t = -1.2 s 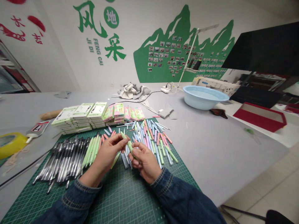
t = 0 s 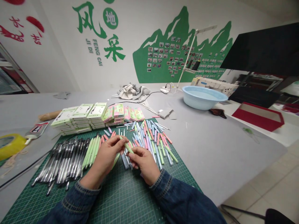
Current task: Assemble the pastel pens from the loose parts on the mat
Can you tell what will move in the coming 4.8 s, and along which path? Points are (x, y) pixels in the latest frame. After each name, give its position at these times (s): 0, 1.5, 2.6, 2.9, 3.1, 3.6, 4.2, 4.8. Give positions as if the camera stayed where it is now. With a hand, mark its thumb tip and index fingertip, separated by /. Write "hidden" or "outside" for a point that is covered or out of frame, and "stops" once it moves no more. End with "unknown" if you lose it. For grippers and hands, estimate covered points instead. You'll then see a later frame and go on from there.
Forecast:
green pen: (130, 150) (132, 160) (122, 151) (128, 159) (127, 156) (129, 155) (128, 152) (128, 153)
green pen tip section: (123, 141) (124, 148) (116, 143) (122, 148) (123, 147) (124, 145) stops
left hand: (126, 140)/(128, 141) (124, 141)/(126, 143) (115, 137)/(116, 135) (122, 140)/(123, 143) (126, 141)/(124, 145) (124, 143)/(121, 146) (126, 141)/(124, 144) (125, 140)/(123, 144)
right hand: (129, 153)/(128, 156) (130, 152)/(126, 161) (128, 167)/(122, 155) (131, 152)/(122, 157) (127, 156)/(126, 160) (126, 158)/(131, 157) (126, 157)/(128, 152) (128, 155)/(128, 152)

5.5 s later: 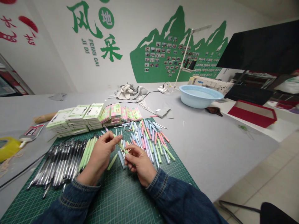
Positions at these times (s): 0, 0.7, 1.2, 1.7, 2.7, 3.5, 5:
green pen: (126, 152) (126, 151) (128, 153) (148, 141) (160, 140) (143, 140) (134, 143)
green pen tip section: (119, 143) (112, 133) hidden hidden hidden (120, 159) (120, 159)
left hand: (122, 137)/(114, 144) (112, 129)/(109, 132) (120, 145)/(115, 147) (150, 142)/(150, 143) unknown
right hand: (125, 154)/(124, 149) (124, 155)/(122, 149) (125, 155)/(124, 148) (145, 140)/(144, 134) (157, 132)/(156, 126) (141, 141)/(140, 136) (135, 145)/(134, 148)

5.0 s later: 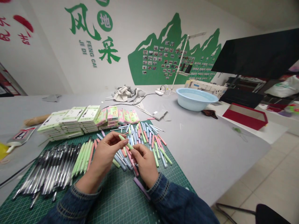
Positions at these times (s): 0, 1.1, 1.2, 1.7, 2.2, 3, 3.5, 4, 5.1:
green pen: (130, 147) (129, 152) (129, 151) (127, 155) (125, 154) (117, 150) (80, 159) hidden (77, 159)
left hand: (128, 141)/(124, 138) (126, 141)/(129, 136) (126, 141)/(129, 136) (125, 143)/(127, 139) (118, 142)/(119, 138) (113, 142)/(114, 138) (88, 141)/(84, 145) (105, 144)/(105, 143) (134, 166)/(137, 150)
right hand: (132, 149)/(131, 153) (131, 148)/(126, 156) (129, 150)/(127, 153) (128, 153)/(125, 158) (131, 151)/(123, 152) (123, 167)/(119, 160) (138, 146)/(138, 144) (147, 139)/(146, 139) (145, 138)/(141, 137)

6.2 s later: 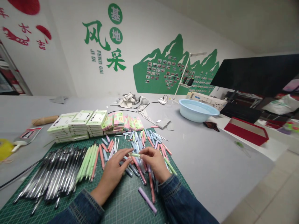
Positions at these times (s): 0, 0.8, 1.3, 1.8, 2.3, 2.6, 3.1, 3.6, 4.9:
green pen barrel: (137, 156) (146, 154) (150, 155) (147, 155) (142, 156) (139, 153) (134, 160) (136, 158) (136, 157)
white pen refill: hidden hidden hidden (118, 146) (120, 158) (129, 146) (130, 155) (132, 153) (133, 152)
left hand: (130, 159)/(133, 151) (124, 152)/(126, 150) (115, 151)/(117, 153) (118, 156)/(120, 158) (115, 153)/(117, 155) (116, 141)/(119, 141) (126, 150)/(131, 147) (110, 160)/(111, 163) (128, 142)/(126, 139)
right hand: (141, 156)/(140, 155) (148, 146)/(147, 149) (149, 146)/(145, 147) (146, 148)/(142, 149) (141, 152)/(137, 150) (137, 156)/(133, 151) (132, 161)/(127, 157) (135, 159)/(129, 155) (136, 157)/(130, 156)

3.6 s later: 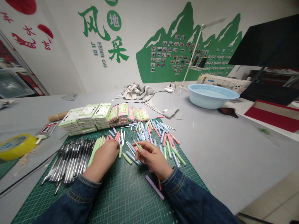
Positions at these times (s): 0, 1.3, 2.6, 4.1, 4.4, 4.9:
green pen barrel: (141, 148) (141, 147) (140, 147) (149, 148) stops
left hand: (117, 150)/(118, 152) (130, 133)/(129, 130) (135, 138)/(134, 132) (118, 145)/(119, 147) (125, 144)/(125, 146) (122, 147)/(119, 149)
right hand: (139, 149)/(133, 145) (139, 147)/(135, 147) (140, 148)/(134, 146) (147, 142)/(143, 143) stops

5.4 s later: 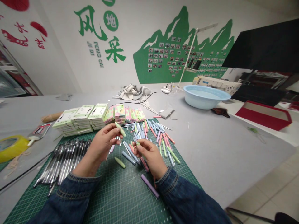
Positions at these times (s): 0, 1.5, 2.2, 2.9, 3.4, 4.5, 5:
green pen barrel: (139, 146) (137, 146) (137, 147) (138, 150) (137, 150) (130, 142) (131, 143)
green pen tip section: (120, 129) (131, 135) (132, 137) (132, 137) (132, 137) (122, 135) (122, 135)
left hand: (121, 130)/(122, 131) (136, 139)/(134, 136) (135, 142)/(137, 136) (134, 141)/(136, 135) (134, 140)/(136, 135) (122, 134)/(122, 131) (124, 135)/(126, 132)
right hand: (137, 145)/(134, 146) (134, 150)/(139, 148) (136, 148)/(138, 149) (136, 146)/(136, 149) (137, 145)/(133, 150) (138, 148)/(132, 141) (136, 153)/(132, 146)

